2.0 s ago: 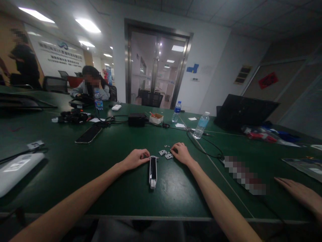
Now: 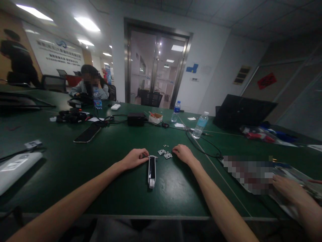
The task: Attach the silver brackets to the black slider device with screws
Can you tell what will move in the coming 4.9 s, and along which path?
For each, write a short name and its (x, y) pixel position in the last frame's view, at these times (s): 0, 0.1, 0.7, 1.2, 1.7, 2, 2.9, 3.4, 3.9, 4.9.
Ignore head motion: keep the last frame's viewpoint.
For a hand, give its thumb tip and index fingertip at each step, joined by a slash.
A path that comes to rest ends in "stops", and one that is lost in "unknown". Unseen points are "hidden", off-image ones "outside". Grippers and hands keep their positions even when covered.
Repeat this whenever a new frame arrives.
right hand: (174, 151)/(172, 152) (174, 151)/(172, 152) (174, 149)/(173, 152) (163, 151)/(162, 153) (159, 153)/(159, 155) (158, 154)/(158, 156) (157, 154)/(157, 156) (153, 155)/(153, 158) (152, 157)/(154, 160) (160, 156)/(159, 158)

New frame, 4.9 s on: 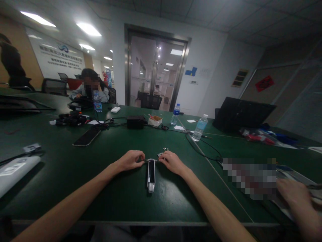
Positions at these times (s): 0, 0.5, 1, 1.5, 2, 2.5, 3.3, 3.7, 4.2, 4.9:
left hand: (143, 163)/(144, 161) (144, 163)/(145, 161) (145, 162)/(145, 161) (145, 161)/(145, 160) (146, 162)/(146, 161) (148, 162)/(147, 161) (148, 161)/(150, 156) (150, 163)/(152, 162) (143, 160)/(145, 159) (144, 162)/(145, 161)
right hand: (159, 159)/(158, 161) (159, 160)/(158, 163) (158, 160)/(158, 162) (159, 160)/(158, 163) (158, 160)/(158, 162) (158, 160)/(157, 162) (157, 160)/(154, 156) (153, 163)/(153, 158) (167, 152)/(165, 151) (169, 153)/(167, 150)

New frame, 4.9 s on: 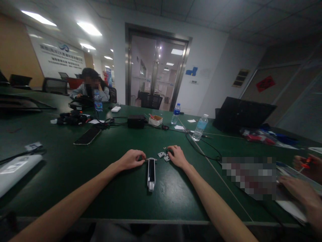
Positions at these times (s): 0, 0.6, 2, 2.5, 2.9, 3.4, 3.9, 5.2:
right hand: (169, 152)/(167, 149) (167, 152)/(163, 150) (165, 157)/(163, 157) (161, 161)/(160, 163) (161, 161)/(160, 162) (160, 161)/(159, 163) (160, 161)/(159, 163) (164, 154)/(163, 154)

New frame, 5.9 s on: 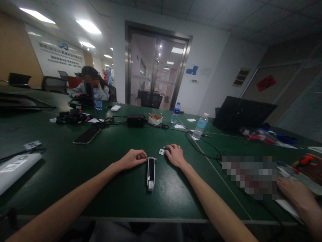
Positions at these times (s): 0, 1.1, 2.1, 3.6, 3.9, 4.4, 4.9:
right hand: (166, 151)/(166, 147) (166, 151)/(165, 149) (166, 153)/(167, 152) (167, 154)/(168, 155) stops

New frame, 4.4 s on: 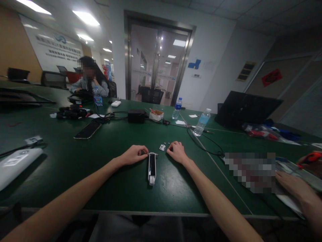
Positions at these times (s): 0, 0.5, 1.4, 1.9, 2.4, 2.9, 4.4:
right hand: (168, 149)/(169, 150) (167, 150)/(168, 151) (162, 149)/(163, 149) (160, 150)/(159, 150) (158, 153)/(158, 153) (157, 154)/(158, 155) (157, 152)/(157, 152)

